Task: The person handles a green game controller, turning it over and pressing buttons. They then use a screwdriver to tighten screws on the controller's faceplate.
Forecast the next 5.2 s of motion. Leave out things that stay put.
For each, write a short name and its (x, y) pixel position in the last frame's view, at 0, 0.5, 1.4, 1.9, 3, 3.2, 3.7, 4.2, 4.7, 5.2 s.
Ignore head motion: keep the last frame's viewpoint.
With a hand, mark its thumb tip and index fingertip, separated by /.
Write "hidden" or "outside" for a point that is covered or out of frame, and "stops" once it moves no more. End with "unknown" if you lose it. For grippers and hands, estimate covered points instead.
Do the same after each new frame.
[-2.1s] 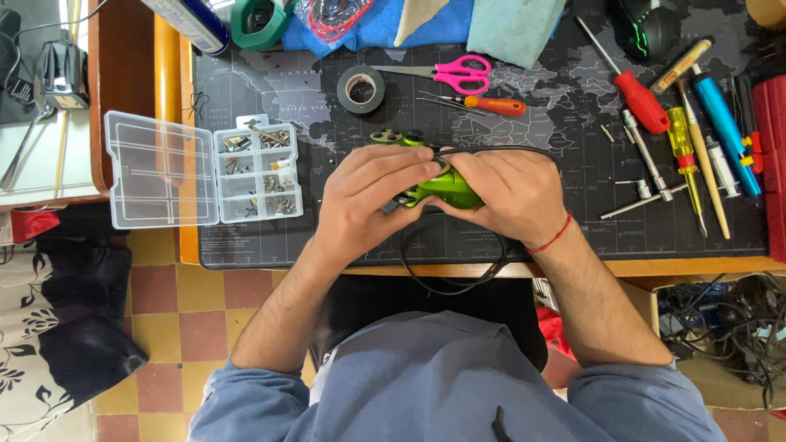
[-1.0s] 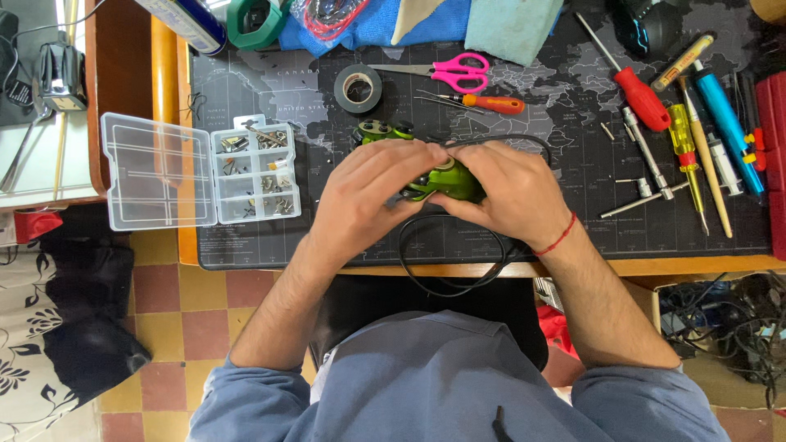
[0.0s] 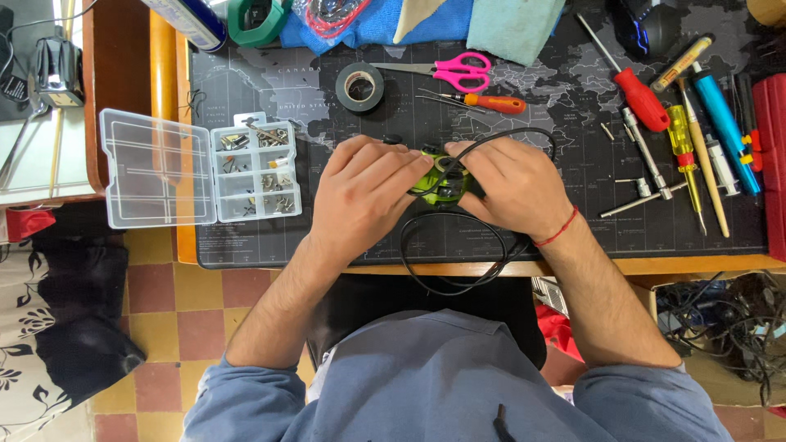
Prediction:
green game controller: (437, 180) (446, 184) (449, 191) (440, 186) (435, 161) (436, 162) (437, 160) (433, 166) (421, 162) (421, 164)
left hand: (425, 175)/(429, 163) (446, 212)/(443, 162) (448, 210)/(450, 161) (410, 187)/(416, 165) (406, 168)/(395, 156) (403, 166)/(393, 162) (404, 174)/(396, 159) (403, 166)/(393, 148) (392, 166)/(374, 134) (396, 174)/(371, 125)
right hand: (443, 182)/(457, 158) (445, 185)/(453, 160) (456, 188)/(456, 159) (462, 184)/(464, 153) (466, 163)/(462, 155) (468, 156)/(463, 158) (457, 172)/(456, 146) (451, 174)/(449, 155) (446, 157)/(453, 138) (448, 156)/(459, 134)

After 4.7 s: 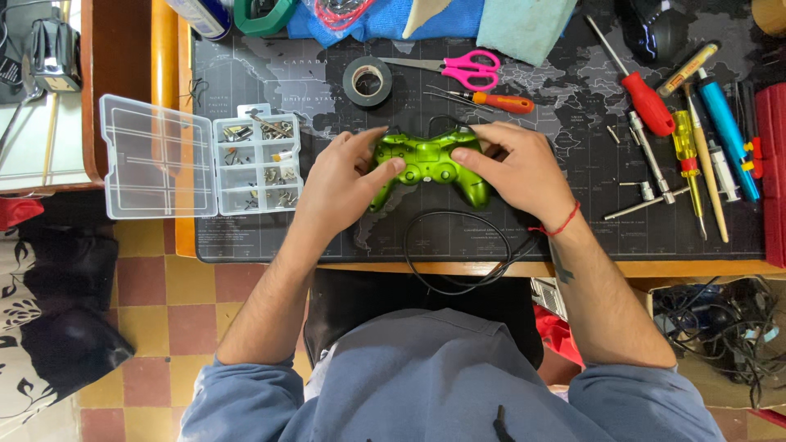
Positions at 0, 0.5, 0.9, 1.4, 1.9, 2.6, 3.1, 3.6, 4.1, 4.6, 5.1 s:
orange-handled screwdriver: (496, 101) (496, 101) (496, 101) (496, 101) (495, 101) (527, 87) (490, 128) (431, 169) (436, 168) (494, 129) (481, 127)
left hand: (401, 163)/(382, 130) (404, 171)/(379, 121) (396, 158)/(373, 118) (397, 169)/(374, 121) (355, 138)/(363, 127) (318, 143)/(334, 134) (285, 186)/(318, 188) (355, 196)/(373, 184) (360, 200)/(371, 190) (389, 188)/(395, 172) (417, 180)/(416, 163)
right hand: (455, 155)/(461, 136) (456, 155)/(467, 133) (452, 168)/(463, 128) (452, 170)/(468, 133) (516, 100)/(515, 84) (540, 101)/(549, 84) (501, 136)/(507, 102) (436, 181)/(425, 156) (443, 178)/(437, 151) (509, 124)/(509, 92) (495, 118)/(491, 97)

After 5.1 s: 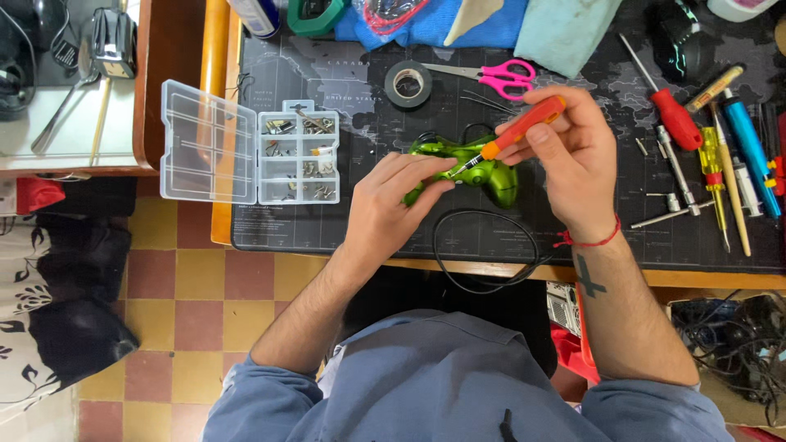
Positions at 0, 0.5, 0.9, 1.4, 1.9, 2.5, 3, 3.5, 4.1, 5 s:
orange-handled screwdriver: (516, 131) (511, 134) (514, 156) (512, 157) (506, 158) (523, 147) (525, 147) (494, 125) (483, 142) (471, 145)
small metal screw: (448, 177) (444, 175) (439, 172) (444, 174) (442, 169) (458, 158) (463, 162) hidden hidden hidden
left hand: (451, 180)/(451, 162) (441, 175)/(442, 173) (434, 172)/(439, 161) (441, 175)/(446, 167) (438, 168)/(443, 164) (401, 157)/(403, 115) (423, 163)/(419, 135) (425, 164)/(421, 149) (425, 161)/(426, 143) (426, 163)/(426, 142)
right hand: (531, 122)/(528, 102) (525, 127)/(524, 104) (529, 163)/(543, 129) (527, 164)/(538, 126) (504, 166)/(526, 133) (519, 155)/(546, 120) (518, 156)/(544, 122) (481, 132)/(495, 94) (465, 150)/(478, 115) (455, 149)/(463, 119)

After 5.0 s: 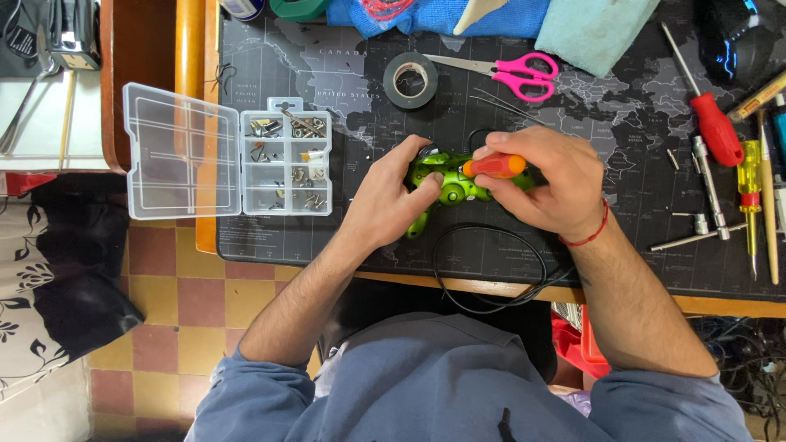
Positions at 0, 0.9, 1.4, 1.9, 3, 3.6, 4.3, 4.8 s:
orange-handled screwdriver: (493, 166) (456, 168) (465, 167) (472, 169) (462, 176) (465, 173) (472, 173) (465, 178)
right hand: (474, 170)/(487, 138) (459, 169)/(452, 161) (462, 165)/(462, 154) (476, 176)/(466, 158) (457, 178)/(453, 175) (456, 184)/(471, 176) (473, 185)/(478, 172) (463, 181)/(472, 180)

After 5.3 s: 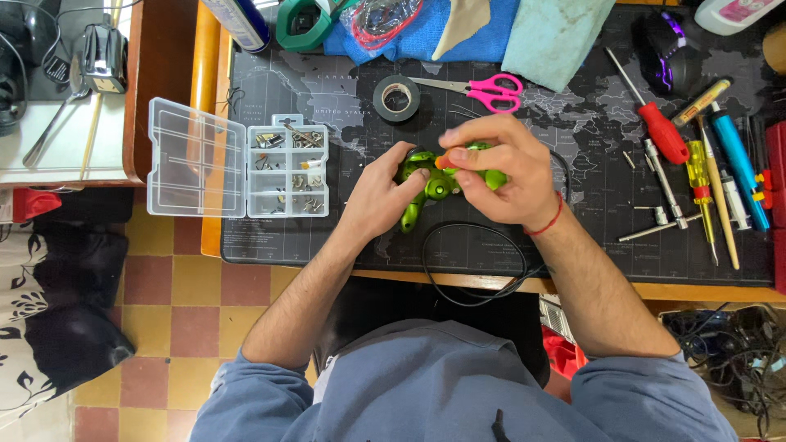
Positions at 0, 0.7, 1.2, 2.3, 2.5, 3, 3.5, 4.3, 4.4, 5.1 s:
green game controller: (448, 178) (447, 181) (447, 182) (445, 182) (443, 184) (445, 181) (449, 180) (453, 179) (464, 174) (464, 174)
orange-handled screwdriver: (446, 161) (447, 162) (442, 165) (445, 163) (446, 167) (447, 161) (455, 158) (487, 145) (487, 144) (243, 174)
left hand: (427, 174)/(423, 157) (428, 174)/(425, 154) (428, 174)/(424, 154) (427, 175)/(421, 155) (427, 176)/(421, 155) (427, 174)/(423, 155) (424, 172)/(425, 151) (420, 176)/(411, 135) (413, 177)/(402, 133) (218, 225)/(226, 213)
right hand: (451, 165)/(450, 158) (444, 170)/(451, 160) (443, 170)/(442, 169) (447, 169)/(447, 168) (444, 172)/(444, 172) (446, 167)/(450, 164) (467, 174)/(467, 177) (492, 151)/(522, 115) (493, 150)/(527, 115) (247, 183)/(239, 159)

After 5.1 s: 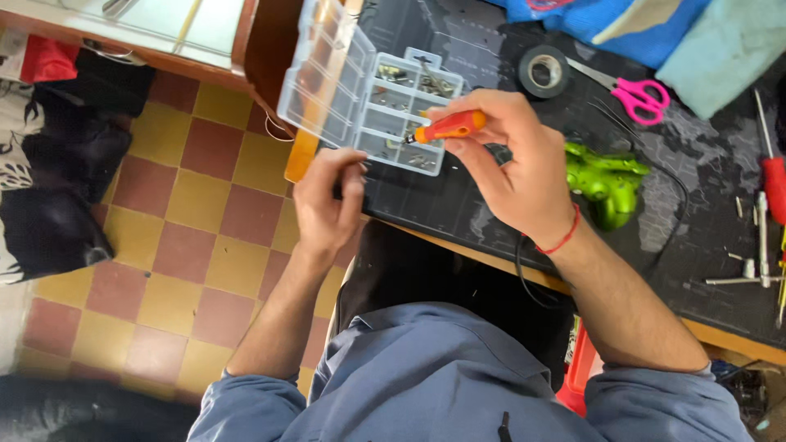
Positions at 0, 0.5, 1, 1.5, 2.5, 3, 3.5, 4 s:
orange-handled screwdriver: (448, 126) (405, 141) (420, 148) (557, 136) (785, 207) (774, 210) (765, 212) (768, 212)
small metal screw: hidden hidden hidden (479, 162) (690, 209) (674, 211) stops
left hand: (351, 167)/(363, 157) (354, 171)/(360, 160) (367, 177)/(372, 161) (455, 180)/(459, 149) (661, 216)/(681, 196) (654, 207)/(666, 201) (658, 209)/(676, 204) (661, 210)/(676, 205)
right hand: (447, 137)/(453, 108) (406, 150)/(409, 123) (424, 155)/(427, 131) (560, 142)/(586, 106) outside (781, 220)/outside (766, 221)/outside (768, 220)/outside

